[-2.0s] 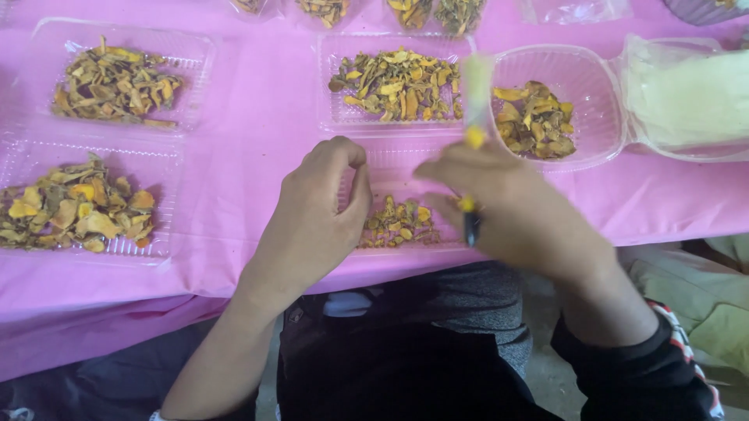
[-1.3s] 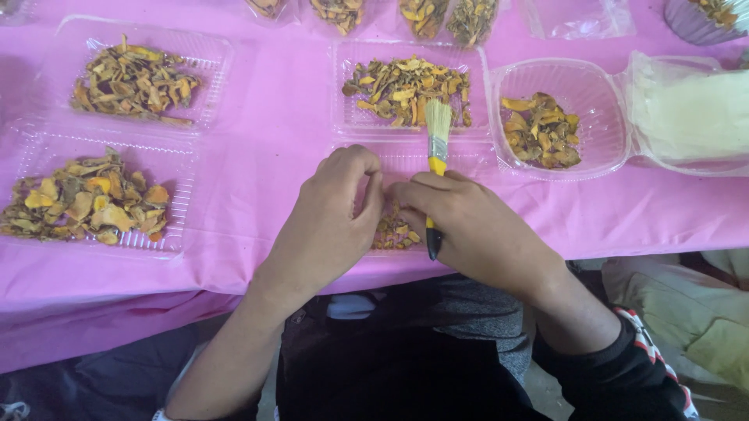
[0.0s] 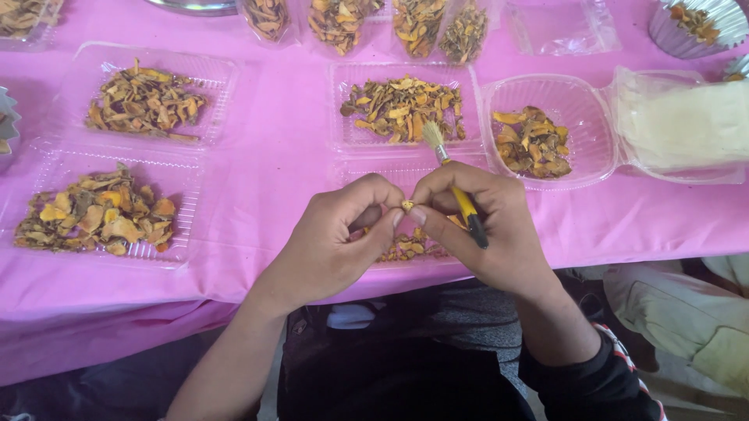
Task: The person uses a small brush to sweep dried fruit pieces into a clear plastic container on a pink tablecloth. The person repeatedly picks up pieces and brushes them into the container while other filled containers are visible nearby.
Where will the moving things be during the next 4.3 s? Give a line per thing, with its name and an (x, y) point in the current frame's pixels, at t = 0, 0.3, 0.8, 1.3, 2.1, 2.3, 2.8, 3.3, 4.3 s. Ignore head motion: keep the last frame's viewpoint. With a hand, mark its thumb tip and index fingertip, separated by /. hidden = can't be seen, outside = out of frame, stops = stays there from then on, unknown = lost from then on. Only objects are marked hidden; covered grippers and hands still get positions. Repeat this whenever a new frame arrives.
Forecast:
small yellow-handled paintbrush: (456, 185) (444, 185) (454, 257) (482, 276) (488, 202) (446, 189) (463, 187) (477, 198) (454, 264)
small pale yellow dried fruit chip: (407, 205) (398, 205) (393, 198) (387, 192) (384, 194) (387, 190) (412, 196) (389, 194) hidden
left hand: (404, 218)/(400, 226) (394, 217)/(385, 227) (384, 207)/(372, 217) (381, 214)/(372, 217) (382, 206)/(370, 218) (386, 203)/(381, 215) (397, 206)/(396, 217) (387, 204)/(376, 218) (384, 203)/(373, 212)
right hand: (409, 212)/(415, 214) (410, 209)/(408, 207) (493, 282)/(456, 243) (512, 287)/(467, 259) (443, 232)/(438, 216) (394, 214)/(394, 196) (419, 202)/(425, 195) (469, 213)/(452, 194) (487, 287)/(465, 254)

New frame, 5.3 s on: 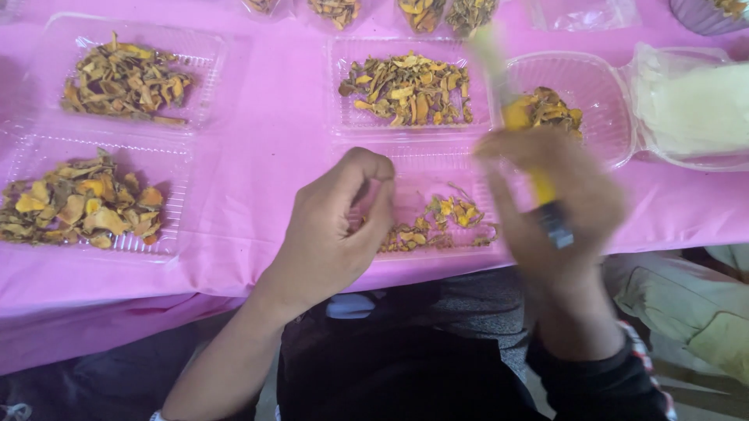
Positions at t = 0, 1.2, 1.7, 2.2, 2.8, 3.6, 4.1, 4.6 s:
small yellow-handled paintbrush: (525, 138) (498, 168) (495, 169) (499, 163) (470, 175) (477, 253) (504, 230) (446, 170)
small orange dried fruit chip: hidden (465, 218) (441, 197) (441, 193) (418, 191) (395, 172) (401, 174) (418, 191)
left hand: (387, 193)/(389, 191) (376, 193)/(377, 196) (433, 213)/(435, 219) (419, 204)/(413, 202) (408, 201)/(397, 215) (390, 186)/(383, 197) (392, 181)/(385, 198) (409, 189)/(408, 203)
right hand: (485, 154)/(491, 154) (463, 204)/(456, 205) (449, 198)/(447, 194) (450, 193)/(450, 195) (455, 199)/(430, 189) (517, 317)/(473, 253) (508, 262)/(486, 239) (427, 193)/(422, 184)

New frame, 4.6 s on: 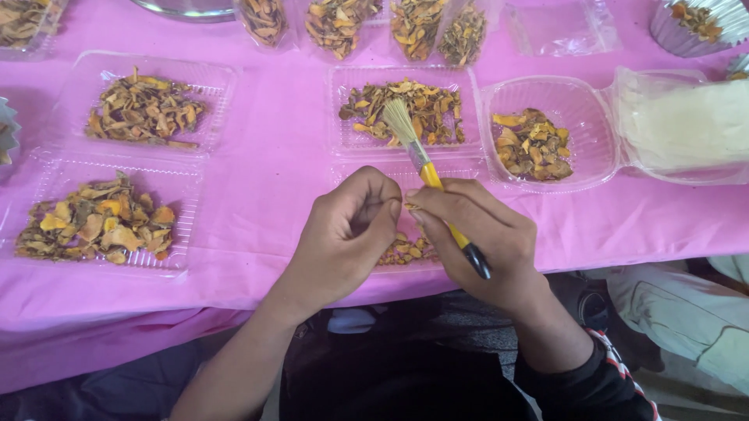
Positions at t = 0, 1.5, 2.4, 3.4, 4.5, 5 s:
small yellow-handled paintbrush: (435, 187) (468, 277) (642, 101) (482, 189) (554, 276) (499, 284)
small orange dried fruit chip: (410, 207) (384, 200) (560, 127) hidden hidden hidden
curved yellow-brown dried fruit piece: hidden hidden hidden (428, 218) (408, 216) (406, 215)
left hand: (402, 206)/(402, 218) (381, 213)/(363, 224) (357, 203)/(359, 201) (380, 220)/(383, 220) (400, 210)/(393, 228) (398, 209)/(398, 225)
right hand: (419, 209)/(413, 200) (479, 300)/(473, 270) (574, 127)/(566, 128) (439, 226)/(437, 220) (627, 348)/(568, 254) (583, 358)/(511, 280)

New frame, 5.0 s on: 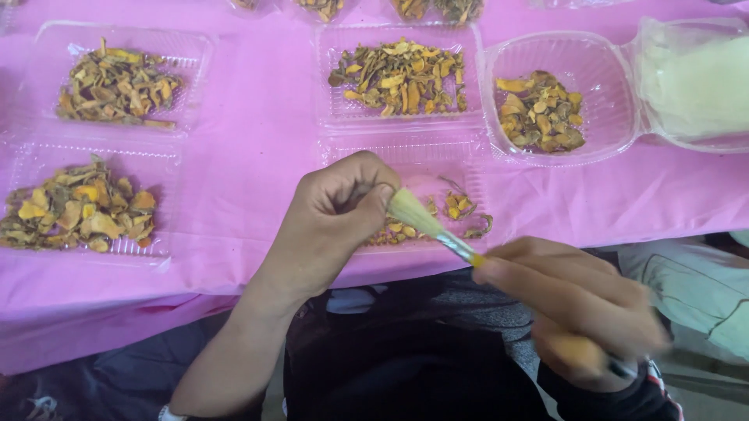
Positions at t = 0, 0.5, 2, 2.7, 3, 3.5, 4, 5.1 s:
small yellow-handled paintbrush: (501, 274) (506, 264) (485, 259) (457, 190) (450, 193) (519, 261) (518, 246) (503, 250)
curved yellow-brown dried fruit piece: (399, 196) (397, 195) (399, 193) (415, 205) (413, 211) (390, 192) (390, 196) (392, 204)
left hand: (391, 189)/(391, 207) (386, 184)/(383, 199) (389, 192)/(400, 205) (397, 208)/(393, 219) (410, 221)/(410, 229) (388, 202)/(378, 219) (388, 208)/(370, 224) (388, 218)/(372, 230)
right hand: (595, 362)/(515, 268) (567, 326)/(504, 259) (539, 328)/(484, 260) (425, 214)/(428, 213) (429, 216)/(429, 213) (552, 265)/(503, 245) (557, 248)/(513, 223) (531, 273)/(498, 245)

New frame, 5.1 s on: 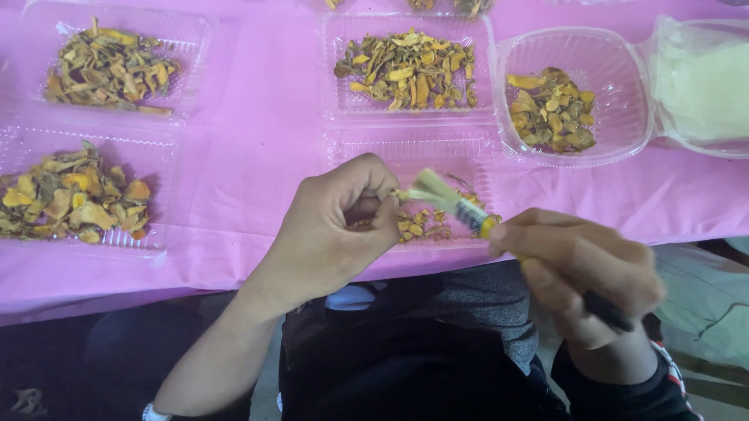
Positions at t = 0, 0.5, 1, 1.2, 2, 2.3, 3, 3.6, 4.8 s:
small yellow-handled paintbrush: (515, 243) (515, 265) (531, 235) (452, 179) (575, 122) (523, 153) (530, 154) (525, 153) (558, 227)
left hand: (395, 208)/(379, 220) (398, 211)/(385, 222) (393, 206)/(382, 225) (403, 210)/(391, 226) (343, 194)/(340, 188) (346, 191)/(345, 184) (352, 195)/(352, 193) (355, 195)/(353, 194) (407, 202)/(387, 211)
right hand: (544, 268)/(509, 238) (559, 300)/(518, 258) (551, 266)/(508, 243) (425, 223)/(431, 196) (561, 155)/(539, 158) (504, 210)/(480, 210) (498, 211)/(483, 205) (492, 212)/(486, 209) (639, 277)/(572, 175)

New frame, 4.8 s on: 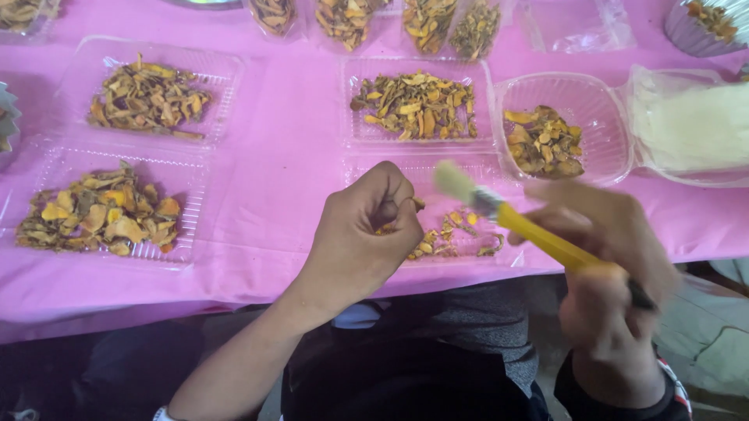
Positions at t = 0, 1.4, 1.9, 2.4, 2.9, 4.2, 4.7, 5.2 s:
small yellow-handled paintbrush: (538, 235) (519, 221) (460, 197) (458, 202) (519, 279) (517, 277) (462, 183) (614, 102)
thin yellow dried fruit sliver: (418, 205) (417, 199) (426, 220) (431, 213) (418, 205) (418, 206) (430, 214) (570, 122)
left hand: (409, 218)/(392, 226) (407, 210)/(402, 220) (421, 224)/(416, 236) (421, 230)/(418, 236) (407, 234)/(399, 231) (408, 230)/(400, 234) (419, 233)/(419, 235) (364, 202)/(368, 199)
right hand: (601, 271)/(550, 193) (505, 255)/(492, 243) (440, 226)/(439, 217) (435, 221)/(437, 211) (530, 299)/(517, 266) (537, 314)/(515, 272) (434, 228)/(439, 198) (583, 116)/(583, 121)

